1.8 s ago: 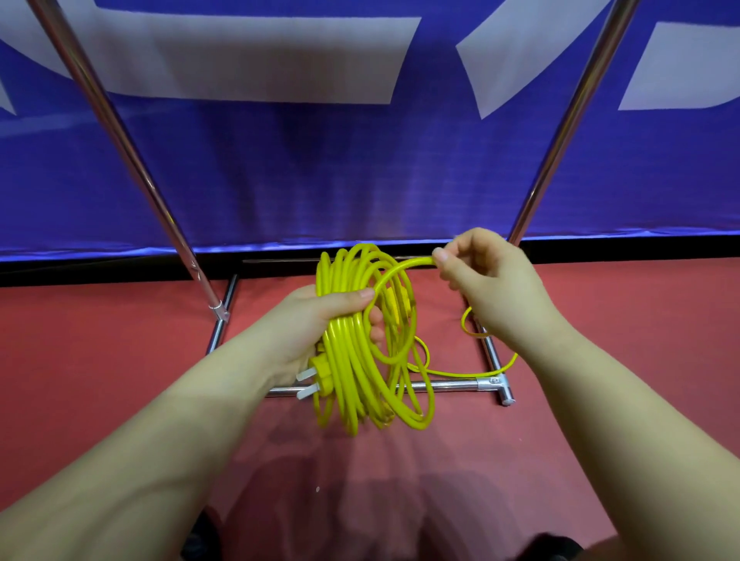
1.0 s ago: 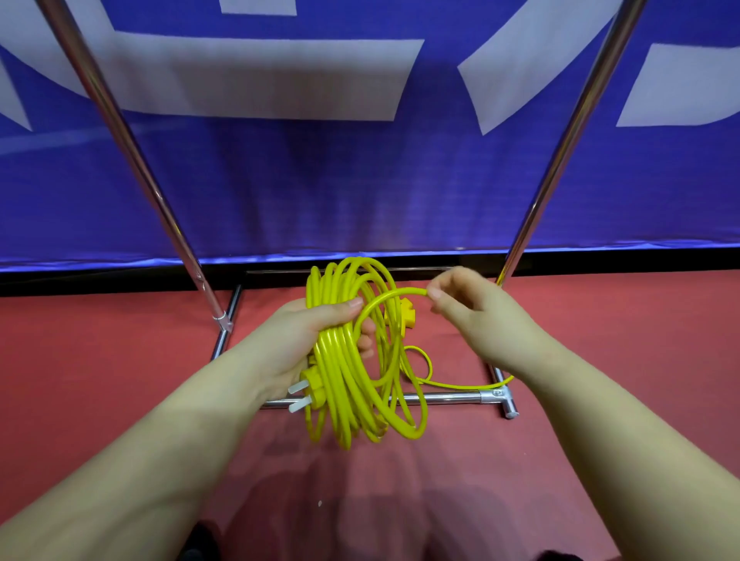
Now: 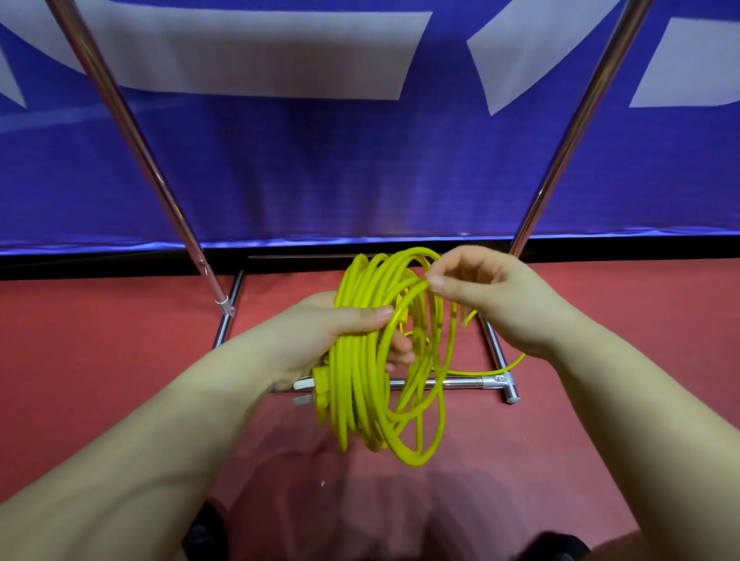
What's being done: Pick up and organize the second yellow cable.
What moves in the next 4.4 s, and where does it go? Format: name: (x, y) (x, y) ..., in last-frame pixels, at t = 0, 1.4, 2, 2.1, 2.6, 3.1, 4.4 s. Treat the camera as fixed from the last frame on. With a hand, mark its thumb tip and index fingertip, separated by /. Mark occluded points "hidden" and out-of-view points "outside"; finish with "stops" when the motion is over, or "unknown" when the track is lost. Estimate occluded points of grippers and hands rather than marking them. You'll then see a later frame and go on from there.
yellow extension cable: (376, 350) (379, 363) (322, 313) (331, 316) (369, 325) (341, 319) (318, 319)
left hand: (395, 317)/(406, 340) (418, 332)/(407, 339) (336, 259)/(334, 271) (351, 278)/(351, 280) (398, 313)/(403, 310) (349, 270)/(357, 276) (328, 274)/(329, 275)
right hand: (422, 284)/(424, 281) (411, 298)/(443, 316) (432, 306)/(438, 314) (432, 279)/(431, 287) (452, 238)/(437, 243) (388, 342)/(376, 347) (438, 369)/(440, 387)

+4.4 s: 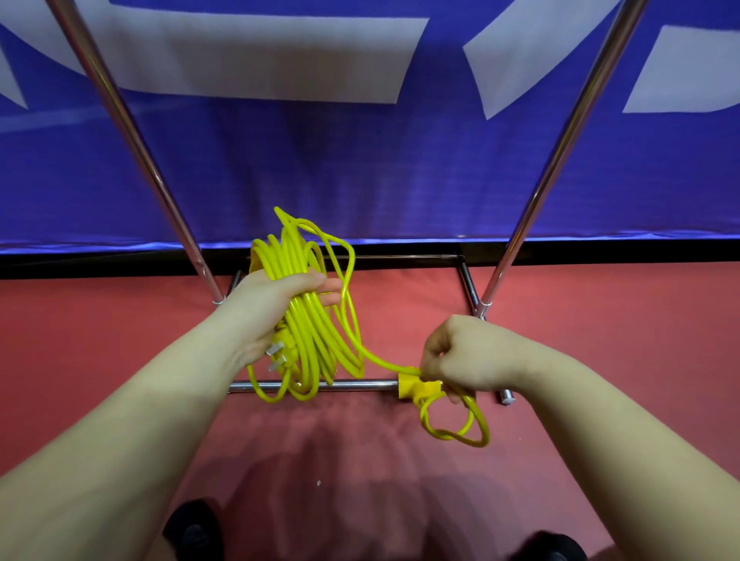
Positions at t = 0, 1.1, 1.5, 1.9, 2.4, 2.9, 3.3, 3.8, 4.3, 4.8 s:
yellow extension cable: (314, 318) (380, 348) (353, 321) (355, 351) (368, 366) (357, 340) (337, 319) (315, 304) (351, 325) (365, 323)
left hand: (325, 275)/(326, 275) (405, 316)/(403, 327) (355, 265)/(357, 272) (368, 306)/(370, 318) (397, 317)/(399, 325) (379, 304)/(375, 301) (348, 272)/(345, 279) (318, 249)/(319, 259) (364, 319)/(369, 309) (400, 301)/(393, 304)
right hand: (431, 368)/(433, 386) (444, 241)/(447, 267) (436, 284)/(441, 301) (457, 245)/(455, 270) (390, 294)/(409, 305) (397, 325)/(415, 348) (400, 356)/(413, 360) (423, 325)/(434, 323) (438, 238)/(440, 254) (430, 242)/(436, 259)

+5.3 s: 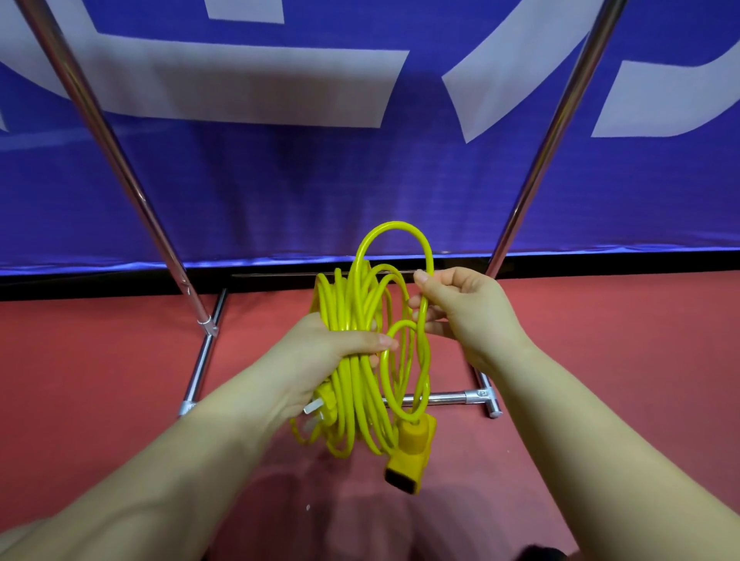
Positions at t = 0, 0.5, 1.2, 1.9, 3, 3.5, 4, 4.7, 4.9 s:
yellow extension cable: (363, 356) (330, 330) (338, 352) (328, 345) (340, 347) (330, 345) (337, 341) (339, 334) (344, 340)
left hand: (396, 347)/(387, 337) (336, 293)/(347, 294) (347, 307)/(354, 311) (339, 295)/(343, 298) (362, 317)/(362, 323) (354, 321)/(357, 331) (363, 326)/(356, 328) (372, 323)/(366, 323) (374, 323)/(364, 321)
right hand: (414, 268)/(415, 283) (401, 328)/(389, 325) (403, 297)/(406, 283) (388, 327)/(405, 316) (419, 298)/(420, 314) (431, 289)/(424, 295) (447, 280)/(443, 286) (467, 268)/(457, 289) (472, 264)/(467, 279)

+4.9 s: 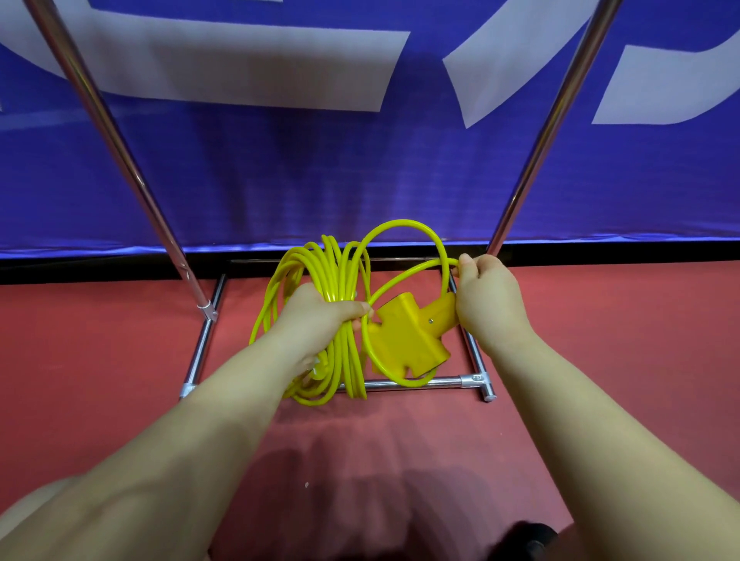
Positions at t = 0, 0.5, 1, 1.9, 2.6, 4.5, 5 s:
yellow extension cable: (342, 322) (343, 329) (348, 335) (328, 320) (323, 320) (300, 321) (284, 304)
left hand: (372, 305)/(361, 303) (368, 316)/(361, 316) (385, 319)/(374, 317) (348, 295)/(344, 292) (331, 267)/(327, 280) (331, 309)/(307, 315) (297, 264)/(292, 273)
right hand: (468, 248)/(463, 264) (458, 255)/(447, 276) (474, 253)/(462, 268) (462, 282)/(463, 308) (412, 309)/(426, 332) (387, 300)/(408, 311) (397, 314)/(398, 319)

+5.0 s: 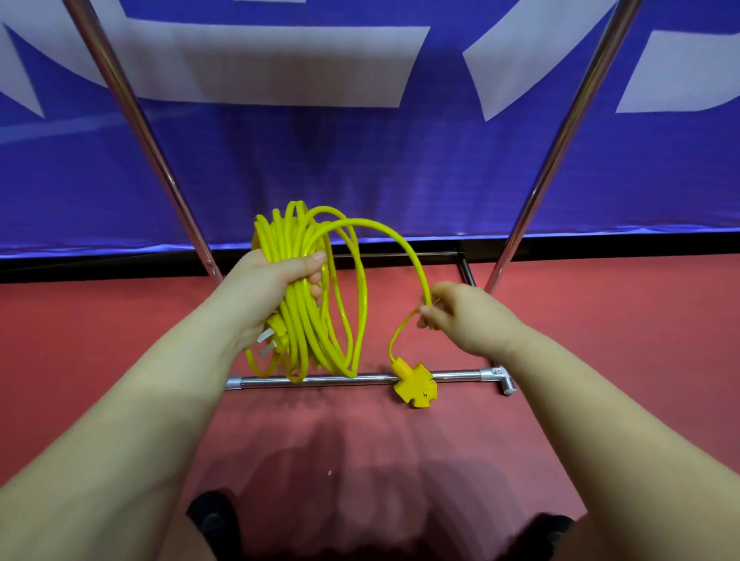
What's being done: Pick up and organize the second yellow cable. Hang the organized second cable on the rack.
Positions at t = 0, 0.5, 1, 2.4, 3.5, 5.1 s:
yellow extension cable: (312, 296) (364, 322) (360, 313) (376, 330) (353, 325) hidden
left hand: (326, 257)/(322, 266) (393, 310)/(388, 313) (378, 280)/(386, 281) (398, 316)/(406, 311) (370, 300)/(365, 298) unknown
right hand: (420, 306)/(421, 311) (438, 246)/(429, 255) (398, 354)/(389, 344) (408, 301)/(414, 286) (487, 249)/(489, 265) unknown

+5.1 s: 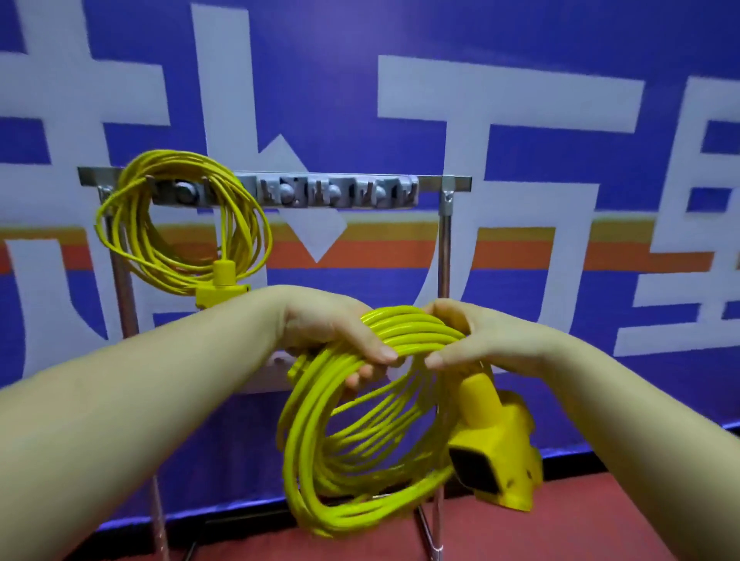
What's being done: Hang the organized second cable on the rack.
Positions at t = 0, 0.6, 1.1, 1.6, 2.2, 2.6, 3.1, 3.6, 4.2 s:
yellow extension cable: (387, 419) (413, 260) (402, 215) (398, 224) (390, 227) stops
left hand: (389, 377)/(385, 371) (401, 208)/(402, 205) (382, 172)/(381, 154) (389, 175)/(388, 160) (390, 170)/(390, 166) (372, 167)/(373, 146) (355, 165)/(359, 173) (356, 193)/(358, 173) (354, 184)/(352, 162)
right hand: (425, 372)/(409, 336) (433, 207)/(423, 197) (415, 170)/(411, 165) (411, 179)/(406, 169) (420, 180)/(413, 181) (416, 168)/(418, 147) (414, 168)/(412, 154) (409, 165)/(407, 146) (388, 192)/(407, 140)

